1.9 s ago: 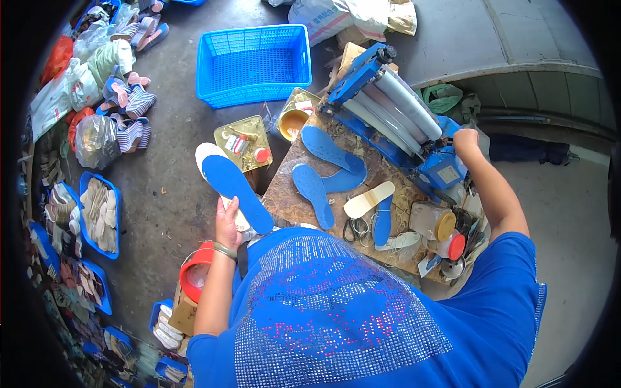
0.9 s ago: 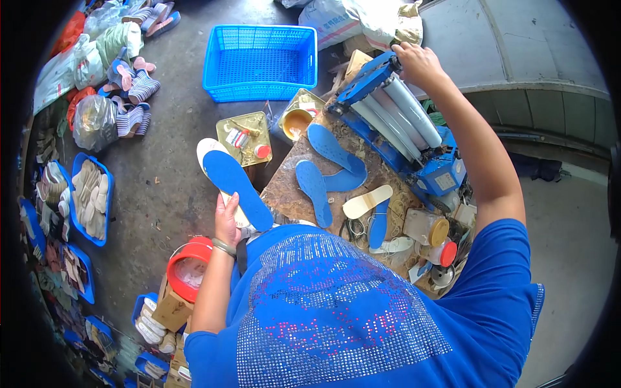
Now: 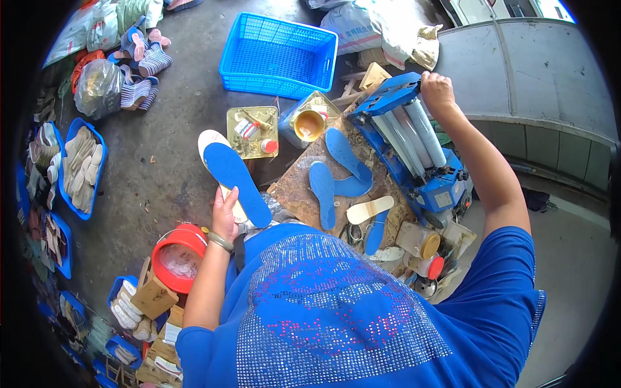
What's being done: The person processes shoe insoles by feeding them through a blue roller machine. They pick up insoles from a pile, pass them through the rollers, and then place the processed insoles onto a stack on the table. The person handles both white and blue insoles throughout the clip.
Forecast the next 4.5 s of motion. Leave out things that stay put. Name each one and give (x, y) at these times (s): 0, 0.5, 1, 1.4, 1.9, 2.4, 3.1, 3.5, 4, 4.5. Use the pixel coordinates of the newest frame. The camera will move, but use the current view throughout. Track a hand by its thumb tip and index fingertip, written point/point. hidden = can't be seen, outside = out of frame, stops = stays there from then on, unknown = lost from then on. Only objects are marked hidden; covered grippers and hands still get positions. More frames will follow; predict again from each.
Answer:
black roller adjustment knob: (426, 82) (424, 81) (430, 83) (428, 80) (421, 82) (414, 80) stops
right hand: (427, 82)/(429, 79) (433, 94)/(430, 89) (436, 91)/(436, 86) (427, 82)/(427, 79) (422, 90)/(423, 87) (418, 91)/(421, 91) (419, 93)/(420, 88) (415, 85)/(418, 81) (417, 96)/(417, 89) (417, 90)/(419, 88)

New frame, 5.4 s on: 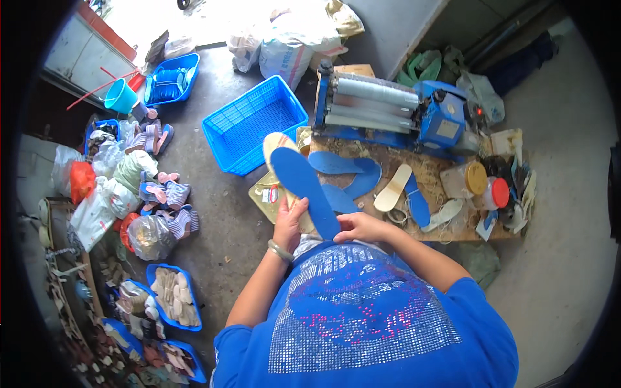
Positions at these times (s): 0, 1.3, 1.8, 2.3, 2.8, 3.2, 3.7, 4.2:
blue insole: (307, 191) (377, 126) (375, 93) (378, 68) (387, 59) (354, 184) (340, 222) (346, 218)
blue insole with cream printed backing: (288, 184) (253, 226) (245, 247) (246, 247) (255, 216) (280, 201) (298, 203) (320, 185)
left hand: (305, 201)/(299, 185) (266, 238)/(261, 232) (257, 254)/(252, 250) (259, 255)/(253, 251) (265, 227)/(263, 222) (288, 216)/(288, 204) (309, 216)/(305, 205) (321, 213)/(322, 203)
right hand: (337, 237)/(332, 229) (389, 143)/(391, 141) (383, 65)/(381, 67) (379, 61)/(377, 59) (396, 53)/(390, 50) (357, 180)/(351, 173) (334, 213)/(331, 202) (334, 216)/(326, 199)

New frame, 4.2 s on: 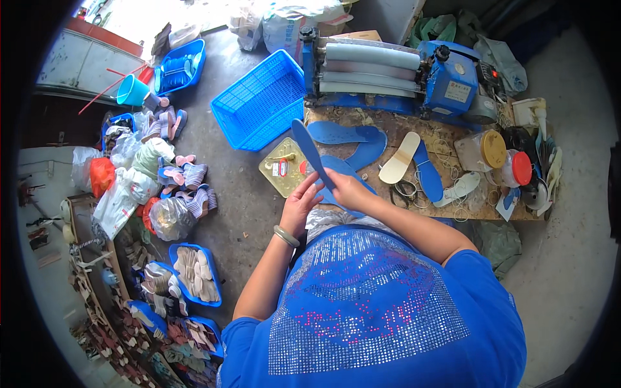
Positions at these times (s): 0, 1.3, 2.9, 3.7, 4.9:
blue insole with cream printed backing: (313, 157) (371, 73) (336, 133) (351, 167) (339, 183)
left hand: (312, 187)/(315, 176) outside (329, 164)/(341, 159) (321, 176)/(341, 191) (320, 196)/(326, 190)
right hand: (331, 190)/(322, 172) (399, 40)/(403, 35) (367, 118)/(359, 104) (388, 114)/(379, 123) (360, 206)/(353, 198)

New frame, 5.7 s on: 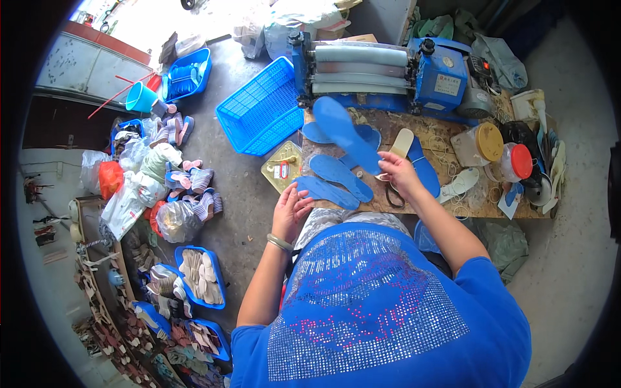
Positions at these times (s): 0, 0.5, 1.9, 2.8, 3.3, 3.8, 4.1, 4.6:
blue insole with cream printed backing: (347, 134) (356, 105) (365, 36) (373, 172) (344, 188) (310, 193) (289, 202) (277, 208)
left hand: (293, 190)/(297, 184) (274, 237)/(273, 234) (290, 261)/(287, 258) (300, 242)/(295, 237) (331, 219)/(333, 212) (310, 219)/(313, 213) (297, 226)/(297, 220) (290, 232)/(289, 224)
right hand: (380, 163)/(376, 156) (383, 132)/(380, 127) (363, 27)/(365, 23) (377, 161)/(373, 154) (355, 180)/(353, 173) (363, 201)/(364, 192) (364, 204)/(366, 192) (363, 195)/(365, 172)

